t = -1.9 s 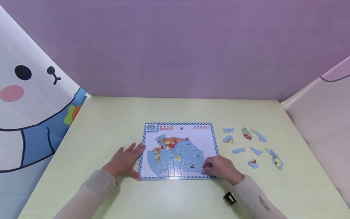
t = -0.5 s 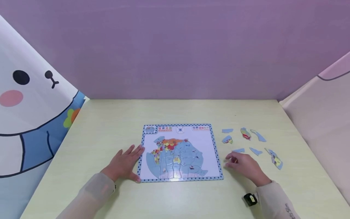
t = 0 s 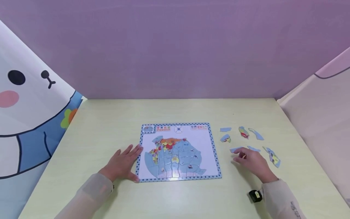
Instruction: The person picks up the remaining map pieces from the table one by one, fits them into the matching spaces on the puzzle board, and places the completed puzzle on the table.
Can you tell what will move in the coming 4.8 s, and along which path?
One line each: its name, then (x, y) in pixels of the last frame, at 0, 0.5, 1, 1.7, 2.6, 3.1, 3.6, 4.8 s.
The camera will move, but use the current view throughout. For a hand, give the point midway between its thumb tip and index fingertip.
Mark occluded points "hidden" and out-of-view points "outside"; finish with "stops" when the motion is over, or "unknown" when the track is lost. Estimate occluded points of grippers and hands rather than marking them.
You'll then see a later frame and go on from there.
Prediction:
right hand: (233, 158) (245, 155) (251, 155) (261, 153) (275, 158) stops

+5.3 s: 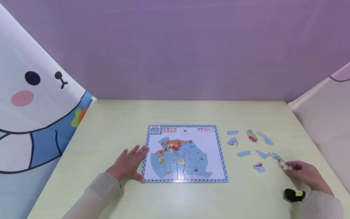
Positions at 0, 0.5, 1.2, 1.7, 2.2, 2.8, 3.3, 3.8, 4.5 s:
blue and yellow South America puzzle piece: (281, 162) (280, 162) (280, 163) (276, 162) (272, 161) (266, 161) (259, 160) (256, 158) (241, 157)
right hand: (285, 167) (284, 168) (285, 167) (282, 165) (277, 165) (271, 165) (264, 164) (259, 162) (245, 160)

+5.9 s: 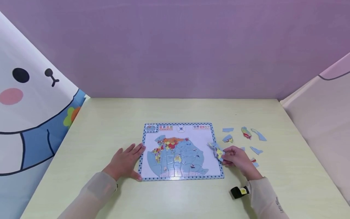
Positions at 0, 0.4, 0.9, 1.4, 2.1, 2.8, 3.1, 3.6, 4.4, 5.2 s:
blue and yellow South America puzzle piece: (218, 153) (215, 153) (213, 154) (211, 155) (209, 155) stops
right hand: (222, 155) (218, 156) (216, 156) (215, 157) (213, 157) (212, 158) (212, 158) (211, 157) (210, 158) (208, 154)

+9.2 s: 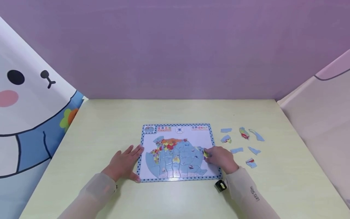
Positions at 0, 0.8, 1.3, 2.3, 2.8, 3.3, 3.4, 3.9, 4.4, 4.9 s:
right hand: (205, 157) (211, 155) (217, 151) (241, 144) (244, 137) (246, 133) (246, 133) (245, 132) (244, 132) (244, 135)

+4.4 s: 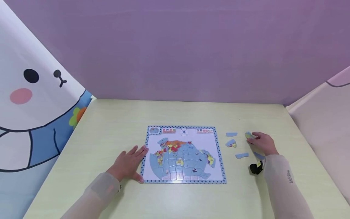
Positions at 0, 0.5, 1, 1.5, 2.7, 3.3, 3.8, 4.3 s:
green and red North America puzzle piece: (250, 137) (250, 138) (248, 139) (246, 142) (230, 142) (210, 141) (203, 142) (201, 142)
right hand: (250, 137) (249, 139) (248, 141) (248, 143) (234, 139) (212, 138) (205, 139) (203, 139)

